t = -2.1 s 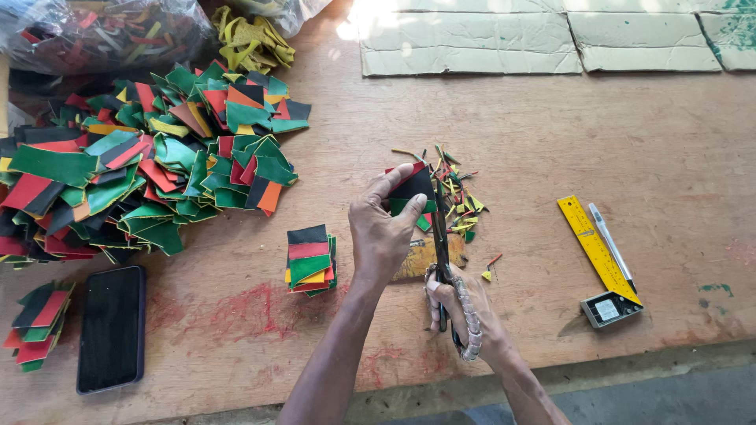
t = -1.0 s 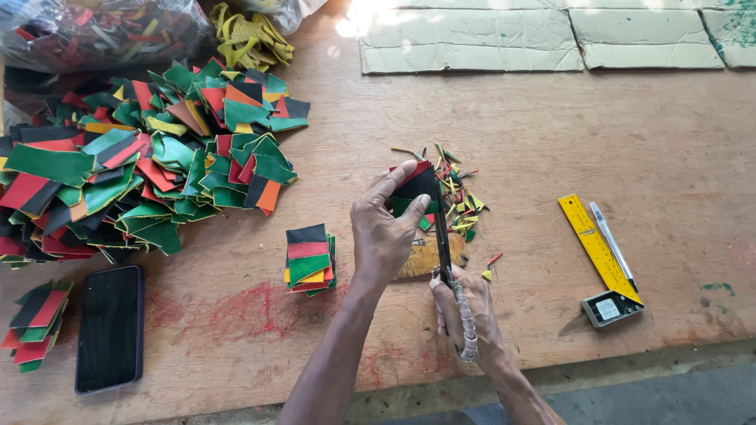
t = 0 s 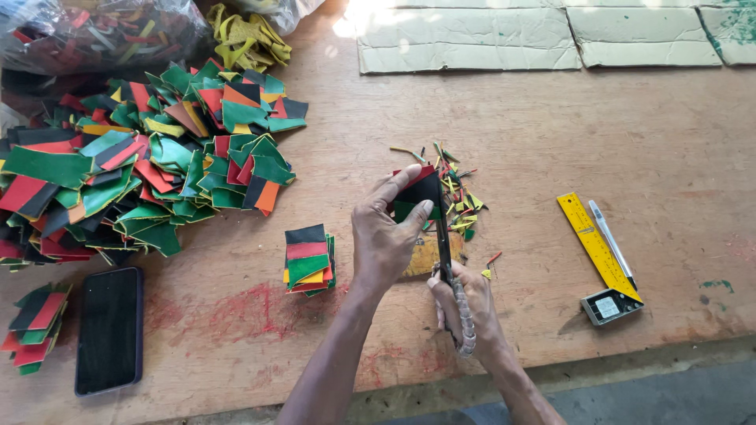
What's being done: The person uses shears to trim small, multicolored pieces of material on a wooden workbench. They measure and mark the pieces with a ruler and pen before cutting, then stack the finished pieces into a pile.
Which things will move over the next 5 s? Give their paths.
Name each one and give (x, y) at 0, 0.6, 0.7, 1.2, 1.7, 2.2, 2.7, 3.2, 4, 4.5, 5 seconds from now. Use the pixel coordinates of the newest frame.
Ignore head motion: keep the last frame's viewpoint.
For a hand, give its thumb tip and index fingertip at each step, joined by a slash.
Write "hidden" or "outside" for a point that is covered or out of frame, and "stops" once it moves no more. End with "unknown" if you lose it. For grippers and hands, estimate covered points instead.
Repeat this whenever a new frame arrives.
black shears with wrapped handles: (446, 264) (449, 260) (448, 260) (450, 253) (453, 254) (460, 258) (463, 256) (465, 258) (467, 258) (465, 264) (446, 265)
red, black and green leather piece: (417, 194) (417, 195) (416, 195) (423, 201) (428, 205) (403, 225) (302, 248) (308, 251) stops
green and black leather piece with red triangle: (417, 216) (417, 216) (417, 216) (417, 216) (417, 216) (417, 216) (417, 216) (417, 216) (418, 189) (402, 182) (403, 185)
left hand: (430, 204)/(416, 167) (435, 207)/(419, 168) (435, 207)/(419, 168) (439, 212)/(426, 173) (444, 219)/(433, 177) (415, 223)/(409, 188) (317, 247)/(295, 222) (355, 249)/(283, 202) (413, 202)/(398, 182) (416, 199)/(406, 177) (418, 199)/(405, 171)
right hand: (430, 279)/(432, 289) (433, 272)/(432, 283) (432, 271)/(434, 287) (433, 265)/(436, 274) (436, 261)/(437, 275) (445, 263)/(438, 275) (448, 263)/(441, 274) (450, 265)/(442, 277) (450, 264)/(447, 277) (448, 281)/(450, 287) (433, 284)/(432, 287)

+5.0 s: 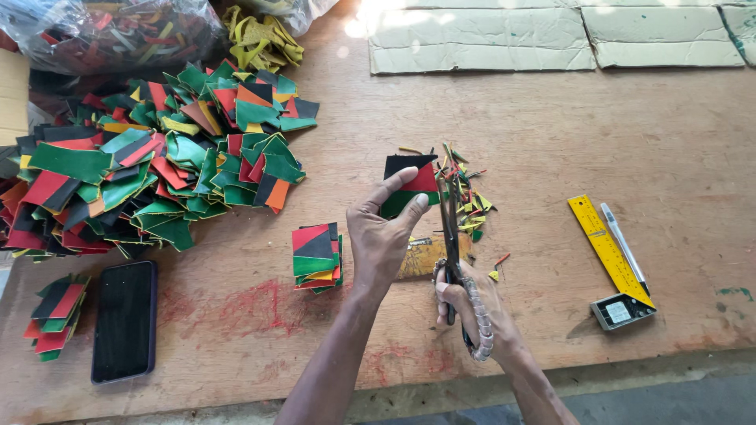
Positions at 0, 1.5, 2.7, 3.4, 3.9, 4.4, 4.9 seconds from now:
green and black leather piece with red triangle: (411, 184) (416, 183) (419, 186) (425, 194) (427, 197) (434, 202) (427, 203)
left hand: (427, 199)/(414, 172) (433, 199)/(421, 170) (437, 202)/(427, 172) (441, 210)/(432, 180) (444, 215)/(436, 184) (450, 222)/(442, 190) (442, 214)/(410, 172)
right hand: (440, 285)/(439, 288) (435, 278)/(440, 284) (438, 277)/(441, 287) (440, 271)/(441, 281) (438, 271)/(441, 274) (445, 268)/(447, 278) (444, 267)/(448, 282)

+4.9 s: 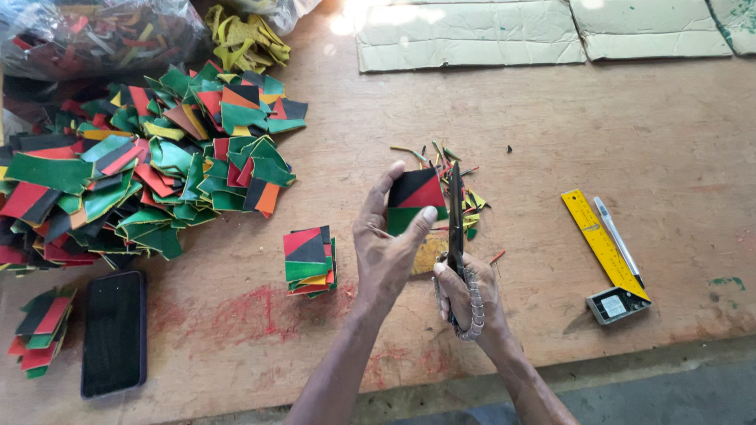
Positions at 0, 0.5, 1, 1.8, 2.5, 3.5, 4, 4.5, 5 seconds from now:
black shears with wrapped handles: (456, 253) (458, 256) (458, 260) (447, 266) (452, 265) (472, 277) stops
green and black leather piece with red triangle: (417, 201) (413, 183) (419, 201) (405, 188) (401, 196) (406, 241) (408, 237) (408, 232) (403, 241)
left hand: (433, 212)/(400, 170) (423, 199)/(417, 171) (415, 208)/(389, 186) (410, 196)/(401, 171) (411, 208)/(399, 174) (409, 257)/(406, 226) (409, 244)/(389, 209) (354, 216)/(389, 210) (399, 237)/(403, 224)
right hand: (438, 264)/(442, 279) (439, 271)/(445, 283) (442, 274)/(445, 286) (435, 285)/(430, 295) (439, 281)/(439, 302) (468, 295)/(476, 318) (467, 295)/(477, 319) stops

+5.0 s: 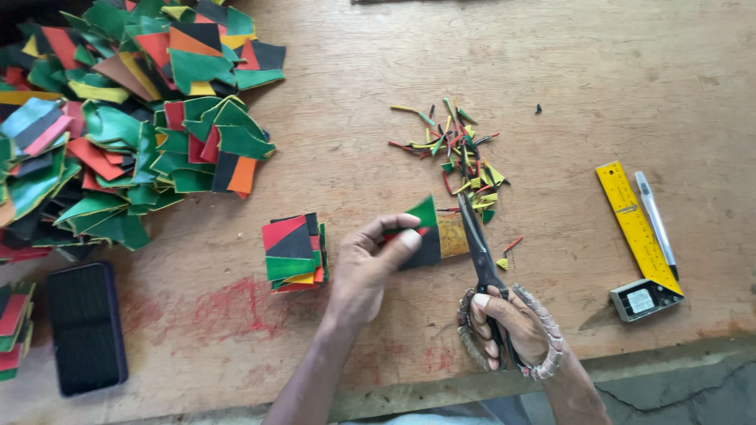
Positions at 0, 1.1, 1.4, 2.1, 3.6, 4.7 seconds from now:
black shears with wrapped handles: (487, 276) (534, 264) (532, 262) (533, 262) (557, 244) (543, 231)
green and black leather piece with red triangle: (413, 236) (440, 236) (436, 233) (437, 234) (308, 241) (372, 200)
stack of trimmed leather pieces: (295, 254) (295, 254) (295, 254) (295, 254) (312, 247) (354, 200)
left hand: (410, 231)/(415, 214) (445, 274)/(420, 191) (438, 268)/(430, 208) (443, 268)/(423, 206) (336, 251)/(282, 233) (366, 215)/(338, 168)
right hand: (480, 299)/(488, 323) (522, 280)/(522, 300) (522, 278)/(521, 301) (520, 280)/(520, 300) (532, 261)/(547, 276) (420, 131)/(423, 87)

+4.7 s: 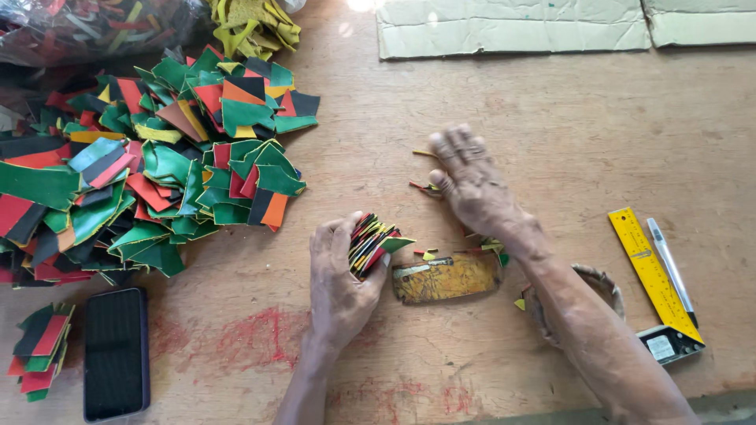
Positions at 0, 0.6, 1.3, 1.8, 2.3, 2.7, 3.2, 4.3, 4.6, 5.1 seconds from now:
green and black leather piece with red triangle: (390, 246) (384, 264) (362, 266) (380, 254) (401, 125) (376, 87) (362, 87) stops
stack of trimmed leather pieces: (372, 244) (364, 254) (349, 256) (376, 250) (394, 126) (373, 93) (361, 96) stops
worn yellow-brown block: (446, 277) (436, 330) (427, 322) stops
pile of thin leather trimmings: (467, 207) (423, 267) stops
bunch of untrimmed leather pieces: (250, 183) (250, 183) (250, 183) (250, 183) (250, 183) (250, 183) (250, 183) (232, 181) (229, 199) (274, 294)
left hand: (383, 258)/(358, 215) (376, 277)/(355, 229) (368, 268)/(343, 239) (382, 251)/(358, 221) (402, 114)/(376, 102) (376, 78)/(341, 71) (290, 169)/(210, 119) (256, 186)/(183, 144) (262, 207)/(198, 178) (299, 318)/(251, 271)
right hand: (433, 179)/(435, 138) (378, 297)/(378, 212) (385, 262)/(385, 232) (395, 256)/(397, 211) (433, 223)/(445, 185) (430, 223)/(442, 189) (418, 229)/(429, 192) (265, 181)/(253, 146) (274, 207)/(265, 173) (324, 280)/(326, 262)

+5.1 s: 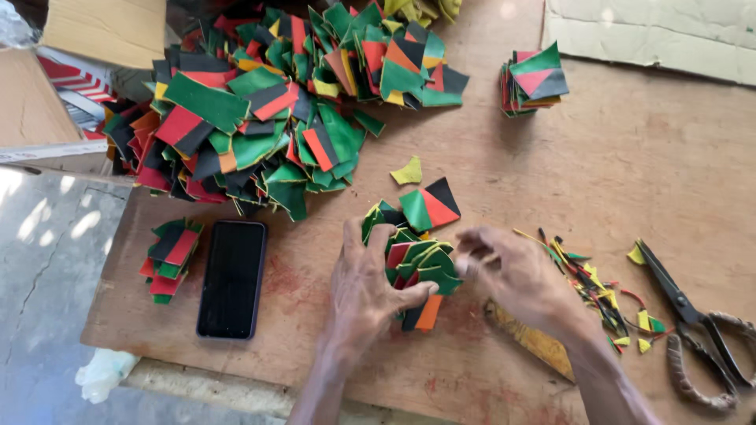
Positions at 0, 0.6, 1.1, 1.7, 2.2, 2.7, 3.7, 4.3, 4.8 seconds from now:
worn yellow-brown block: (532, 339) (532, 339) (532, 339) (532, 339) (532, 339) (532, 339) (532, 339) (554, 319) (563, 331)
bunch of untrimmed leather pieces: (409, 262) (406, 267) (405, 272) (408, 273) (411, 271) (409, 268) (417, 279) (426, 292) (426, 292)
black, orange-red and green leather piece: (430, 205) (470, 196) (432, 279) (429, 287) (429, 284) (428, 283) (449, 306) (444, 334) (547, 354)
small green leather scrap: hidden hidden hidden (453, 216) (444, 19) (444, 19) (444, 19) hidden hidden
narrow green leather scrap: (369, 123) (369, 123) (369, 123) (369, 123) (369, 123) (397, 177) (476, 51) stops
left hand: (431, 292)/(394, 234) (433, 293)/(387, 238) (432, 299)/(387, 237) (433, 298)/(391, 233) (433, 296)/(392, 233) (429, 296)/(391, 232) (462, 333)/(443, 270) (446, 337)/(444, 332) (526, 347)/(537, 340)
right hand: (461, 262)/(460, 244) (483, 186)/(498, 171) (429, 230)/(436, 232) (461, 210)/(452, 203) (388, 146)/(390, 129) (405, 180)/(411, 174) (513, 340)/(534, 289) (572, 374)/(601, 332) (582, 380)/(590, 321)

